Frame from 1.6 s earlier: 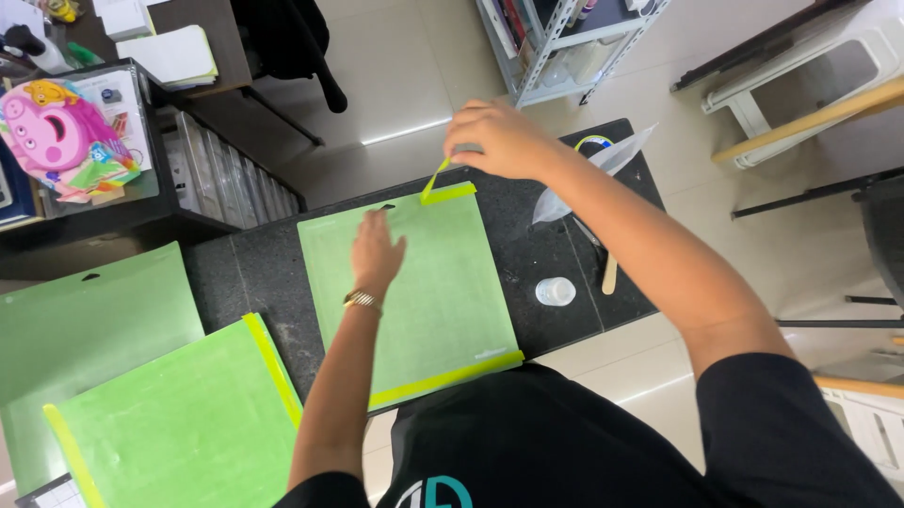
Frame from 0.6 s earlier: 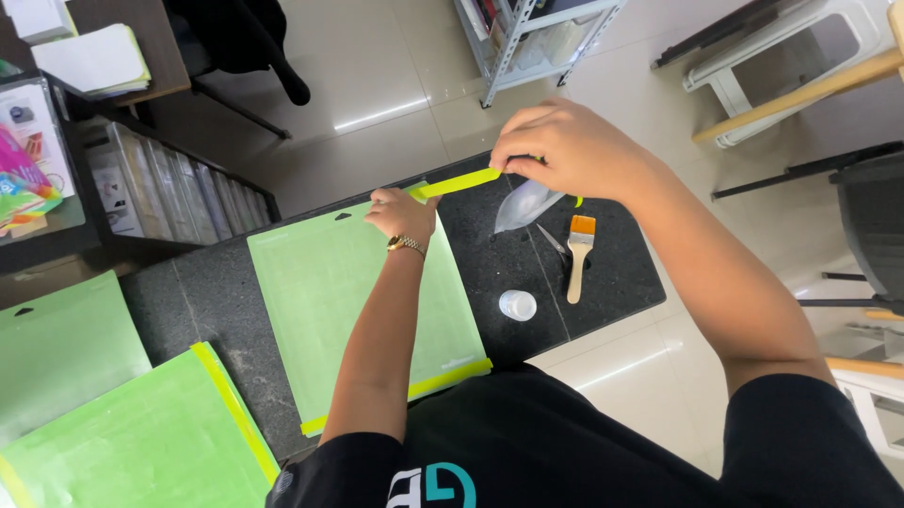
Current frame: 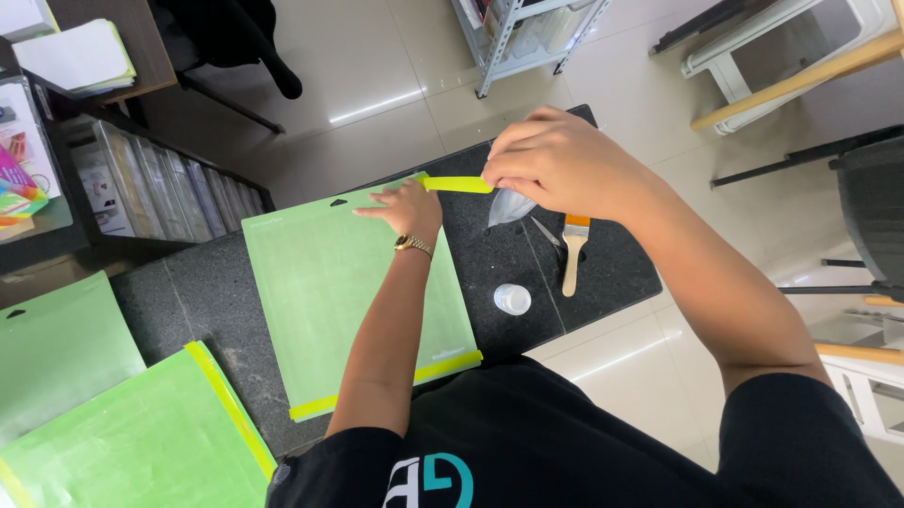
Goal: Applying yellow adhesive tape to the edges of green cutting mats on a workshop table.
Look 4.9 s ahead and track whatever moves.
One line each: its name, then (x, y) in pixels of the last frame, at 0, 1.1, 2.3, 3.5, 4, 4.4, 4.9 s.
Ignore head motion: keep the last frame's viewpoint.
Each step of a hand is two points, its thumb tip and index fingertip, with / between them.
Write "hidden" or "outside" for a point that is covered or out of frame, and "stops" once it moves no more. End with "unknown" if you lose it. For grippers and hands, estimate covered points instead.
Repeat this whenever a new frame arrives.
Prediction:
yellow tape strip: (449, 183) (459, 183) outside outside outside outside outside
left hand: (428, 194)/(405, 194) (422, 186)/(417, 176) outside outside outside outside outside
right hand: (498, 178)/(503, 189) (526, 179)/(527, 192) (322, 439)/(322, 440) outside outside outside outside

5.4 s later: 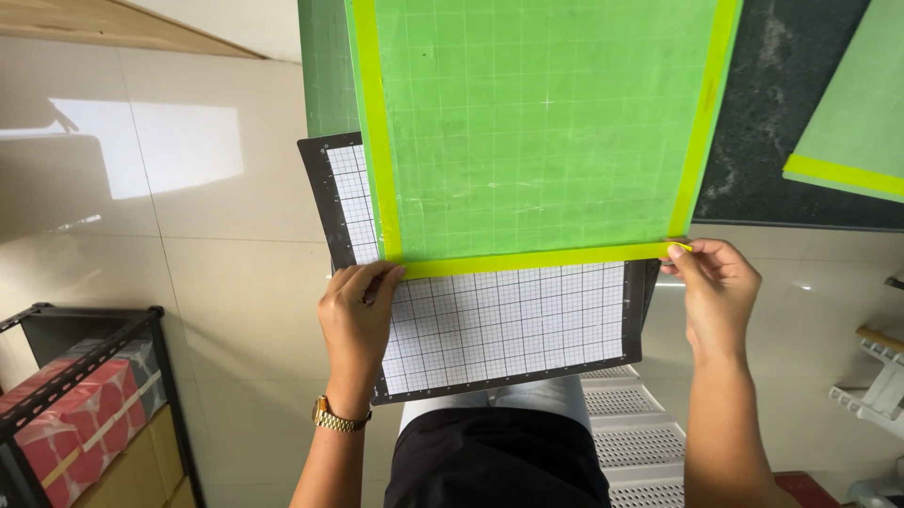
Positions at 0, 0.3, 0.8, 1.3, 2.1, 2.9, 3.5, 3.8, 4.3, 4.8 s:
left hand: (399, 272)/(394, 270) (398, 269)/(393, 266) (400, 266)/(392, 266) (401, 265)/(389, 264) (403, 261)/(389, 257) (402, 262)/(386, 258) (405, 267)/(389, 262) (404, 265)/(388, 255) (402, 265)/(389, 258) (401, 265)/(379, 257)
right hand: (672, 247)/(684, 247) (672, 247)/(685, 248) (672, 246)/(684, 250) (671, 246)/(685, 251) (668, 245)/(681, 250) (667, 244)/(681, 253) (706, 269)/(724, 251) (551, 293)/(588, 251) (492, 294)/(497, 257) (519, 290)/(535, 251)

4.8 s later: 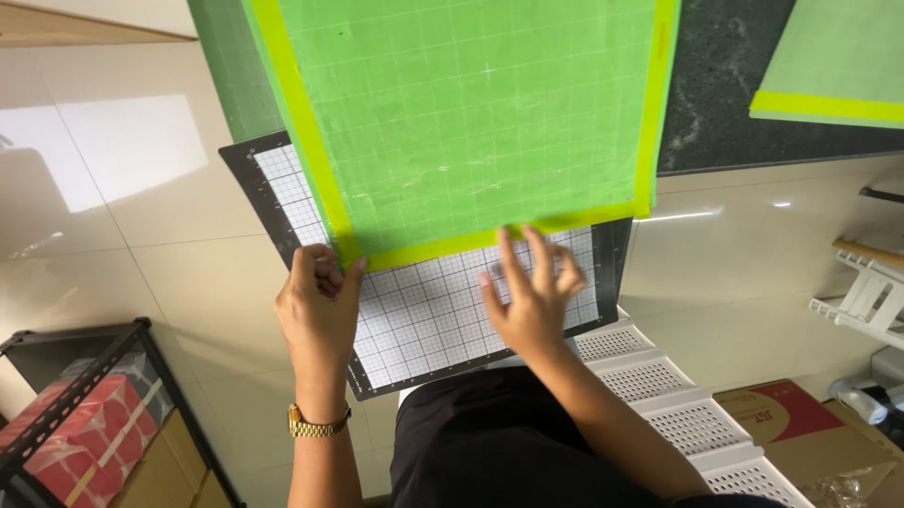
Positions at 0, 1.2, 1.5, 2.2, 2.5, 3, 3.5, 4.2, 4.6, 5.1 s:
yellow tape strip: (497, 236) (674, 221) stops
yellow tape strip: (840, 109) (840, 109) (840, 109) (840, 109) (840, 109) (840, 109) (840, 109) outside outside outside
bright green cutting mat with taped sides: (483, 78) (458, 45) (462, 55) (552, 56) (546, 23) stops
left hand: (359, 265)/(334, 261) (339, 273)/(328, 261) (390, 296)/(314, 227) (534, 245)/(501, 224) (808, 200)/(842, 150) outside outside outside outside outside
right hand: (487, 272)/(498, 231) (673, 212)/(666, 217) (699, 226)/(697, 199) (850, 219)/(860, 177) outside outside outside outside outside outside

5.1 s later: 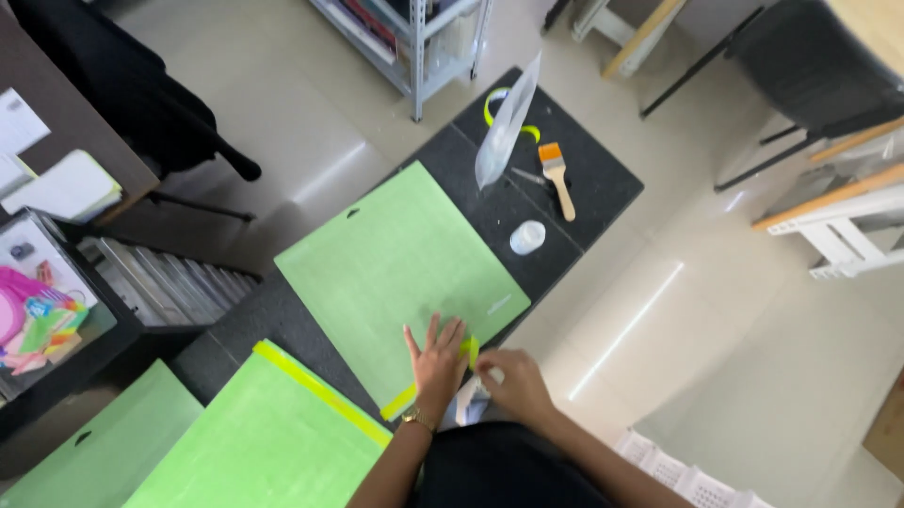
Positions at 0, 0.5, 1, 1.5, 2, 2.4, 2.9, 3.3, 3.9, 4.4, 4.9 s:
yellow tape strip: (459, 356) (445, 366) (450, 364) (433, 396) (435, 407) (440, 417) (465, 423) (462, 423) (530, 422) outside outside
left hand: (467, 353)/(464, 321) (456, 370)/(440, 339) (437, 383)/(428, 361) (436, 381)/(428, 361) (445, 401)/(421, 368) (434, 408)/(432, 375) (432, 406)/(423, 400) (426, 412)/(421, 409) (439, 463)/(433, 459) outside outside
right hand: (480, 370)/(476, 375) (484, 361)/(474, 350) (483, 379)/(475, 369) (455, 445)/(443, 439) (472, 444)/(463, 436) (459, 465)/(451, 455) (494, 469)/(486, 459) (493, 465)/(486, 453) (633, 487)/(638, 471) outside outside

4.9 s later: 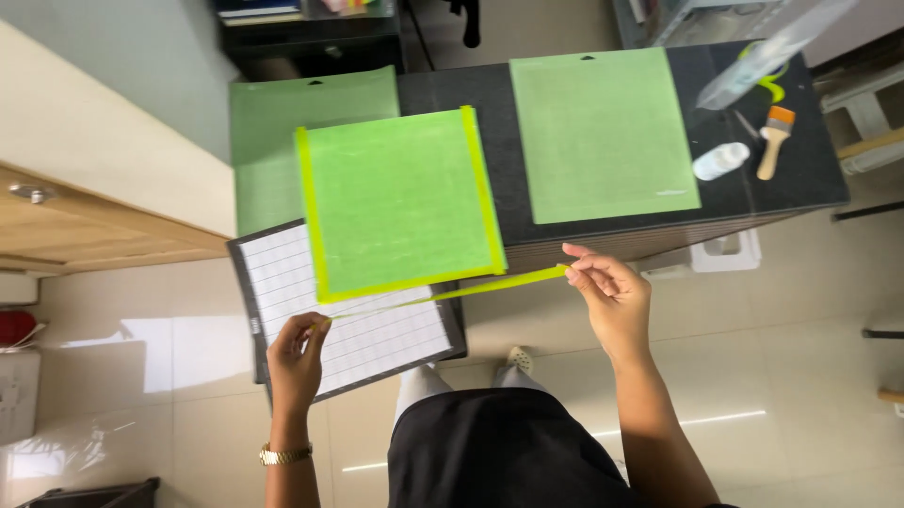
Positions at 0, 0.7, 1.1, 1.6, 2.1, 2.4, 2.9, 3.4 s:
yellow tape strip: (449, 295) (372, 137) (382, 117) stops
left hand: (326, 323)/(325, 322) (278, 153)/(277, 153) (302, 127)/(302, 126) (306, 129)/(305, 129) (305, 126)/(305, 125) stops
right hand: (569, 270)/(571, 267) (462, 126)/(468, 122) (463, 106)/(467, 103) stops

